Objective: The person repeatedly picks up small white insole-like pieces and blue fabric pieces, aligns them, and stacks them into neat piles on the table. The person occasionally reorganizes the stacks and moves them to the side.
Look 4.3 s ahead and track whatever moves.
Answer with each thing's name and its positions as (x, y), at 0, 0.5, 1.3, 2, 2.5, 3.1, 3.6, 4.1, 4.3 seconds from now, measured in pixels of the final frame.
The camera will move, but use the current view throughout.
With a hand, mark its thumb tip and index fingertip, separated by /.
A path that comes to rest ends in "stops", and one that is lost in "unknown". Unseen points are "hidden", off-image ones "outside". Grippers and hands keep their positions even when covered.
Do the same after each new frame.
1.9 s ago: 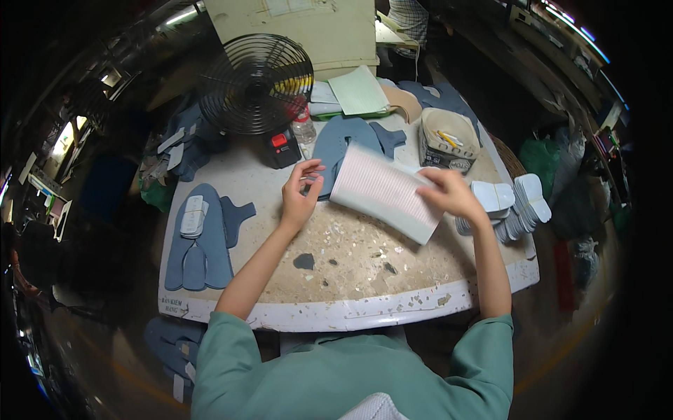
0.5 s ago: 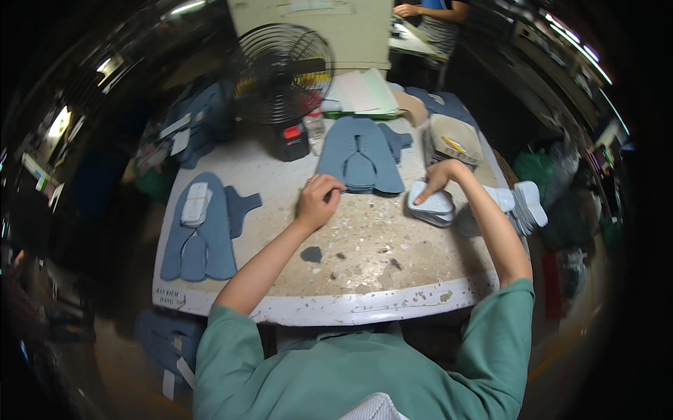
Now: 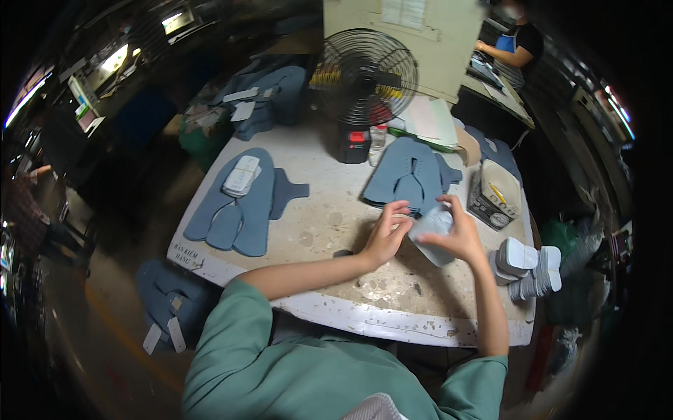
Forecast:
thick stack of white insole-like pieces: (433, 233) (359, 198) (380, 198) (394, 244) (383, 237) (386, 239) (388, 238) (383, 191) (387, 193)
left hand: (410, 222)/(406, 202) (350, 201)/(351, 187) (386, 213)/(372, 178) (387, 264)/(388, 221) (380, 254)/(381, 217) (379, 258)/(379, 223) (382, 256)/(382, 224) (381, 193)/(394, 194) (377, 196)/(397, 197)
right hand: (419, 240)/(441, 200) (355, 204)/(369, 167) (403, 178)/(408, 156) (425, 229)/(410, 209) (478, 159)/(476, 155) (490, 182)/(490, 180) (512, 149)/(514, 143) (416, 170)/(421, 171) (434, 166)/(422, 167)

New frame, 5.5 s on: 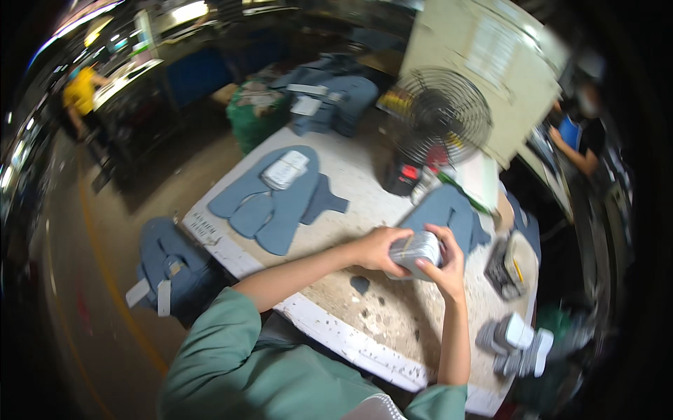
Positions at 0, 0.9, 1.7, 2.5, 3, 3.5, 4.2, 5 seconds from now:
thick stack of white insole-like pieces: (415, 254) (536, 279) (528, 331) stops
thinner stack of white insole-like pieces: (285, 171) (295, 162) (285, 142) (404, 267) (403, 289) (401, 269) (401, 274) (402, 266)
white tag with handwriting: (285, 167) (295, 159) (285, 133) (408, 263) (409, 286) (408, 265) (408, 270) (447, 265)
yellow rubber band: (414, 251) (529, 289) (533, 327) (533, 332) stops
yellow rubber band: hidden hidden hidden (405, 260) (421, 280) (449, 277) (432, 281) hidden
left hand: (404, 276)/(413, 244) (303, 170)/(280, 135) (284, 137)/(273, 134) (406, 262)/(408, 257) (396, 299)/(413, 290) (397, 268)/(412, 266) (398, 280)/(409, 267) (398, 275)/(405, 263)
right hand: (415, 263)/(427, 228) (518, 287)/(552, 276) (511, 339)/(538, 332) (428, 278)/(433, 267) (449, 284)/(442, 290) (439, 280)/(457, 257) (415, 282)/(435, 258) (449, 273)/(485, 253)

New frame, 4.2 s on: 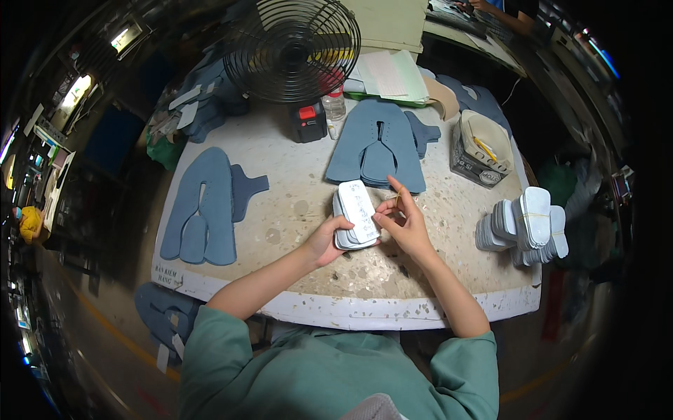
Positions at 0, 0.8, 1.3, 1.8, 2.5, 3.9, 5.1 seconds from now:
thinner stack of white insole-like pieces: (354, 217) (351, 210) (304, 177) (299, 179) (347, 211) (351, 208) (342, 200)
white tag with handwriting: (357, 211) (397, 185) stops
yellow rubber band: (395, 206) hidden hidden (399, 193) (371, 213) hidden hidden
left hand: (354, 225)/(363, 204) (350, 221)/(358, 202) (294, 176)/(312, 158) (277, 168)/(311, 158) (341, 198)/(362, 198) (351, 210)/(353, 192) (344, 201)/(341, 179)
right hand: (375, 218)/(385, 182) (403, 192)/(437, 149) (374, 235)/(364, 205) (385, 212)/(383, 196) (364, 233)/(361, 209) (394, 201)/(407, 168) (375, 212)/(376, 192)

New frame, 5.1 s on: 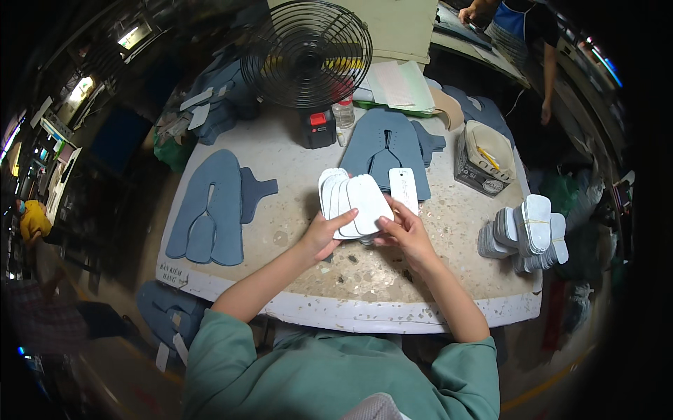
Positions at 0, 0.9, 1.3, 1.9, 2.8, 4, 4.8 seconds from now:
thinner stack of white insole-like pieces: (349, 205) (351, 209) (328, 193) (330, 202) (295, 175) (357, 208) (352, 210)
left hand: (351, 206)/(349, 185) (344, 198)/(356, 188) (320, 178)/(336, 175) (325, 189)/(342, 190) (293, 172)/(304, 157) (352, 208)/(359, 201) (347, 217)/(356, 192)
right hand: (381, 217)/(383, 199) (410, 213)/(402, 199) (397, 214)/(393, 202) (357, 241)/(361, 225) (395, 207)/(400, 199) (387, 218)/(389, 209) (401, 221)/(391, 192)

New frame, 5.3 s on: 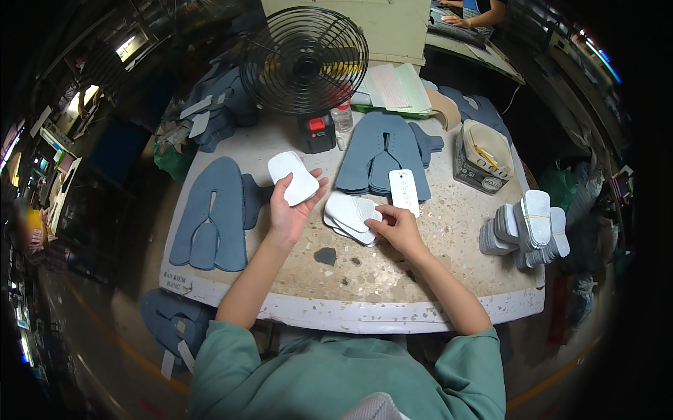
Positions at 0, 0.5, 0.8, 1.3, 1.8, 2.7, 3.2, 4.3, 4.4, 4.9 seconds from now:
thinner stack of white insole-like pieces: (350, 218) (350, 218) (350, 218) (350, 218) (357, 235) (353, 221) (365, 224) (358, 217) (348, 214) (341, 210)
white tag with handwriting: (404, 192) (404, 192) (404, 192) (404, 192) (404, 192) (404, 192) (404, 192) (404, 192) (404, 194) (441, 189)
left hand: (289, 174)/(303, 161) (341, 198)/(353, 195) (334, 196)/(358, 193) (315, 179)/(325, 180) (351, 245)/(346, 216) (357, 232)/(351, 201) (362, 238)/(358, 206) (350, 215)/(347, 201) (343, 213)/(336, 200) (323, 191)/(321, 179)
right hand: (369, 220)/(369, 215) (383, 213)/(379, 214) (388, 210)/(382, 209) (376, 215)/(374, 211) (449, 197)/(456, 180) (363, 232)/(371, 202) (390, 216)/(387, 192) (382, 220)/(388, 200) (406, 205)/(418, 182) (452, 197)/(453, 188)

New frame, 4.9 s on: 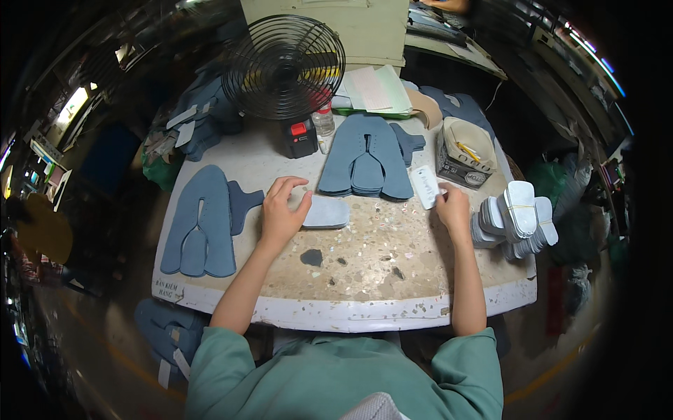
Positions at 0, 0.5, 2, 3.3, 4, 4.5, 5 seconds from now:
pink-printed sticker sheet: (374, 89) (374, 89) (390, 180) (323, 264) (325, 271) (326, 275) (324, 279)
left hand: (307, 194)/(304, 183) (311, 193)/(312, 189) (261, 171)/(267, 164) (338, 239)/(335, 239) (341, 244)/(339, 246) (342, 253)/(342, 249) (345, 256)/(343, 254)
right hand: (436, 194)/(437, 185) (398, 147)/(402, 132) (440, 157)/(440, 150) (368, 232)/(367, 225) (364, 239)/(354, 215) (359, 247)/(343, 223) (360, 248)/(348, 209)

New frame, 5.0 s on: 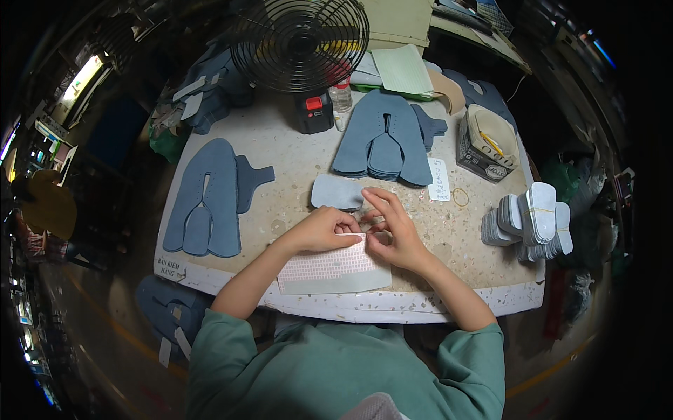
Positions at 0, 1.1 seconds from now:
right hand: (373, 235)/(364, 192) (370, 234)/(356, 208)

